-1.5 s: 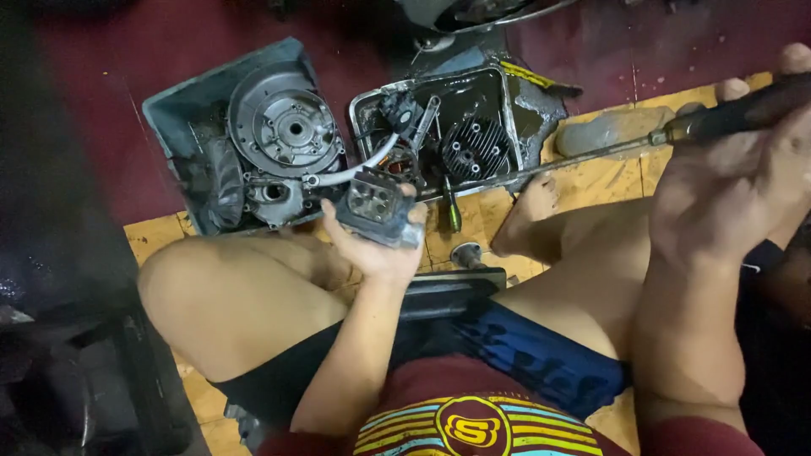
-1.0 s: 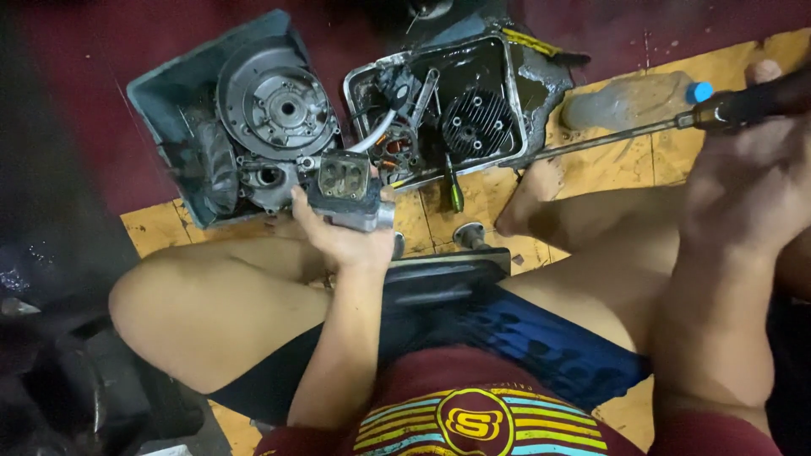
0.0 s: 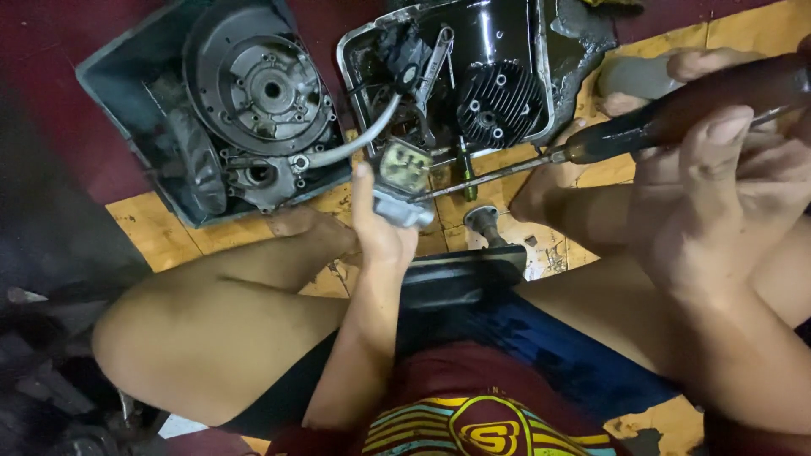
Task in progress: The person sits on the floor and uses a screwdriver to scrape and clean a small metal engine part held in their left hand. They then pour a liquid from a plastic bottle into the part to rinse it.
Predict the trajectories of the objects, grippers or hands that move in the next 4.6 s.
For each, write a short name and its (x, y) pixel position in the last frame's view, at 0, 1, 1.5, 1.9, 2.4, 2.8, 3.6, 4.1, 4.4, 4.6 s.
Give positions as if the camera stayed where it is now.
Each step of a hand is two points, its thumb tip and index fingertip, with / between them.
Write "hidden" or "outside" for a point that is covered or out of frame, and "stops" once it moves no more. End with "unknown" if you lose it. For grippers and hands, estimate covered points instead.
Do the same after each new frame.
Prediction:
small metal reed valve manifold: (402, 185) (418, 211) (432, 215) (430, 222) (427, 217) (427, 218) (430, 224) (426, 233) stops
long dark-handled screwdriver: (583, 147) (621, 193) (620, 238) (609, 262) (600, 274) (598, 275) (605, 312) (612, 305) stops
left hand: (358, 167)/(410, 165) (402, 221)/(425, 188) (392, 220)/(416, 189) (388, 232)/(420, 194) (382, 229)/(420, 193) (382, 229)/(422, 193) (415, 234)/(404, 198) (392, 242)/(413, 204) stops
right hand: (722, 120)/(747, 60) (802, 181)/(780, 122) outside/(809, 179) (804, 321)/(777, 214) (786, 323)/(751, 220) (785, 339)/(758, 221) (773, 385)/(738, 271) outside/(775, 263) outside/(784, 261) outside/(787, 268)

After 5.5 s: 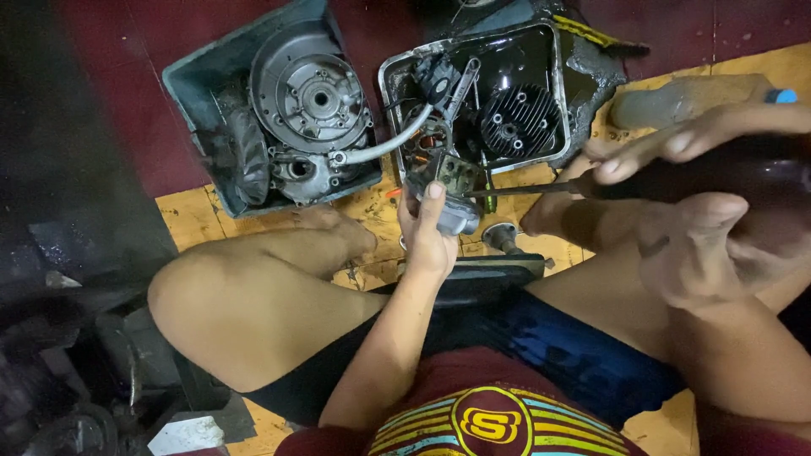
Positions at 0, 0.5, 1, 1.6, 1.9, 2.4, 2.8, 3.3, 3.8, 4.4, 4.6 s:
small metal reed valve manifold: (447, 194) (488, 211) (457, 196) (436, 202) (435, 204) (456, 200) (455, 199) (475, 205) (498, 221) (477, 188) (483, 187)
long dark-handled screwdriver: (608, 185) (678, 213) (658, 196) (645, 206) (661, 232) (677, 233) (670, 221) (702, 163) (679, 163) (654, 162) (708, 189)
left hand: (434, 189)/(427, 169) (485, 189)/(474, 192) (444, 190)/(424, 172) (423, 200)/(409, 180) (439, 215)/(416, 188) (452, 198)/(425, 176) (448, 199)/(421, 180) (437, 175)/(493, 178) (457, 165)/(516, 206) (444, 180)/(472, 158) (450, 178)/(484, 160)
right hand: (724, 202)/(689, 145) outside/(755, 130) outside outside/(754, 207) outside outside outside/(796, 210) (751, 65)/(794, 33) (514, 233)/(490, 182) (644, 124)/(644, 138) outside

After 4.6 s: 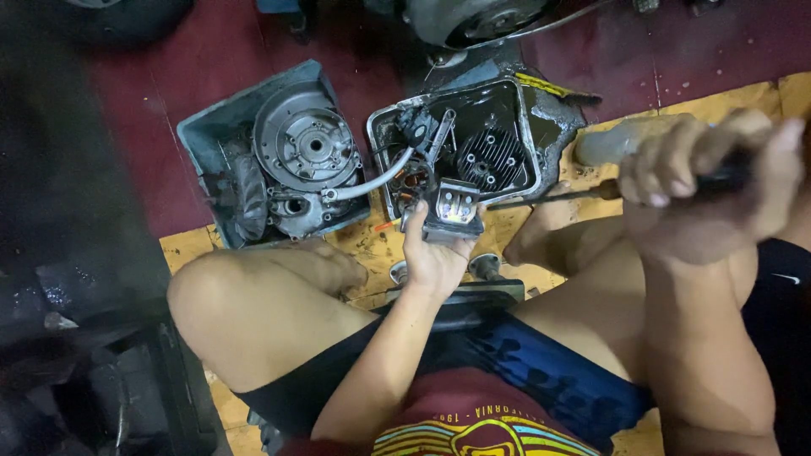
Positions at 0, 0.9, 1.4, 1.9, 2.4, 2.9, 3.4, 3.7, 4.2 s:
small metal reed valve manifold: (452, 210) (444, 210) (448, 212) (438, 220) (438, 221) (451, 228) (437, 211) (443, 215) (436, 216)
long dark-handled screwdriver: (608, 190) (605, 202) (598, 201) (580, 223) (565, 228) (558, 250) (567, 206) (577, 217) (563, 203)
left hand: (423, 202)/(453, 188) (430, 206)/(434, 191) (434, 207)/(440, 189) (426, 216)/(410, 202) (425, 218)/(410, 223) (437, 212)/(447, 216) (422, 205)/(426, 196) (430, 208)/(421, 209) (416, 207)/(427, 196)
right hand: (787, 128)/(703, 172) (788, 156)/(707, 189) (781, 157)/(704, 184) (775, 212)/(680, 221) (718, 206)/(651, 239) (657, 270)/(611, 279) (740, 158)/(704, 168) (751, 164)/(688, 226) (637, 210)/(723, 169)

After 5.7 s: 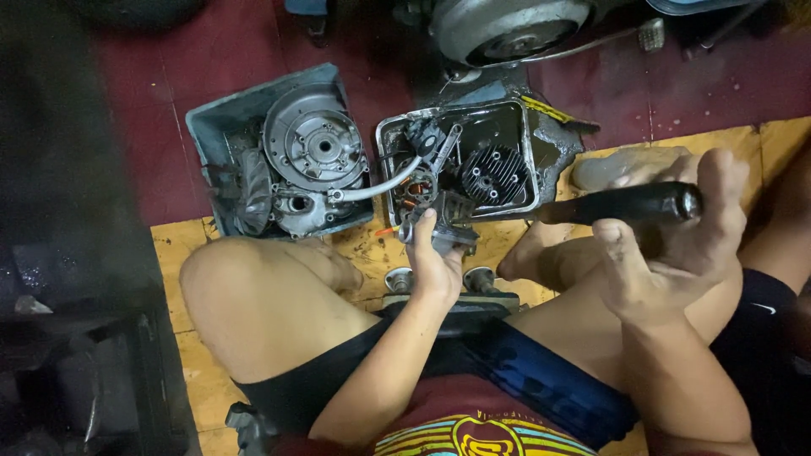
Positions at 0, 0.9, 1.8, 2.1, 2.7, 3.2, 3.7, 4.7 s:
long dark-handled screwdriver: (568, 212) (565, 210) (563, 200) (568, 195) (563, 206) (565, 213) (565, 215) (572, 195)
right hand: (609, 228)/(720, 181) (637, 226)/(703, 159) (629, 223)/(700, 157) (636, 213)/(720, 154) (626, 227)/(699, 174) (614, 223)/(699, 195) (618, 231)/(700, 193) (629, 203)/(724, 146)

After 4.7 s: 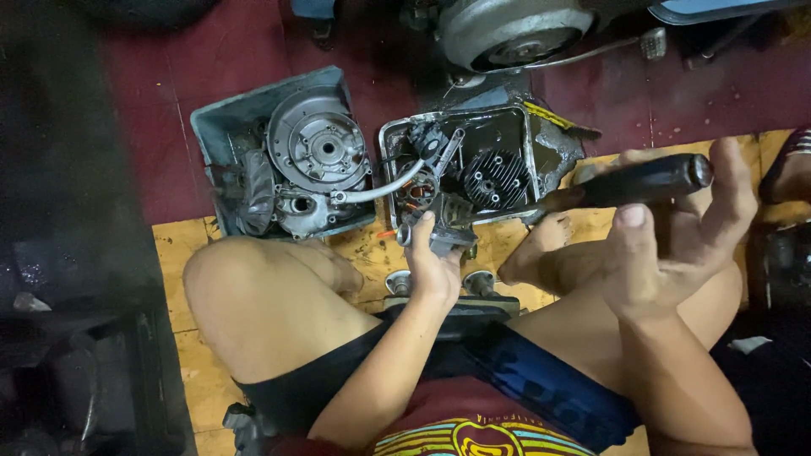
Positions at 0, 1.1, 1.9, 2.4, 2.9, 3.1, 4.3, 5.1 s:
long dark-handled screwdriver: (577, 198) (587, 193) (596, 199) (591, 197) (590, 198) (590, 198) (584, 204) (574, 204)
right hand: (633, 206)/(728, 150) (624, 188)/(741, 125) (644, 196)/(769, 125) (631, 195)/(752, 123) (632, 196)/(754, 127) (632, 197)/(753, 126) (656, 206)/(741, 162) (630, 214)/(710, 154)

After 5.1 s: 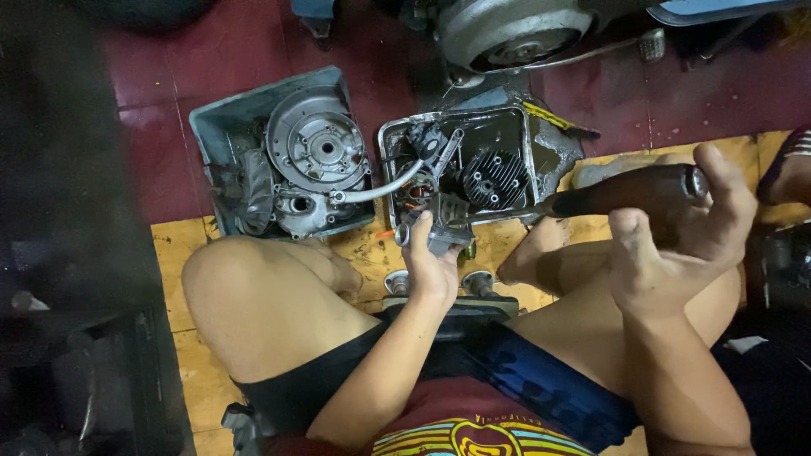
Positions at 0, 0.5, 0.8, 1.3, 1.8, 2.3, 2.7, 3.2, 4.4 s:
right hand: (629, 214)/(709, 155) (634, 215)/(711, 156) (633, 224)/(713, 152) (625, 204)/(719, 142) (624, 198)/(710, 137) (627, 202)/(745, 141) (626, 199)/(723, 135) (643, 204)/(739, 138) (624, 203)/(715, 142)

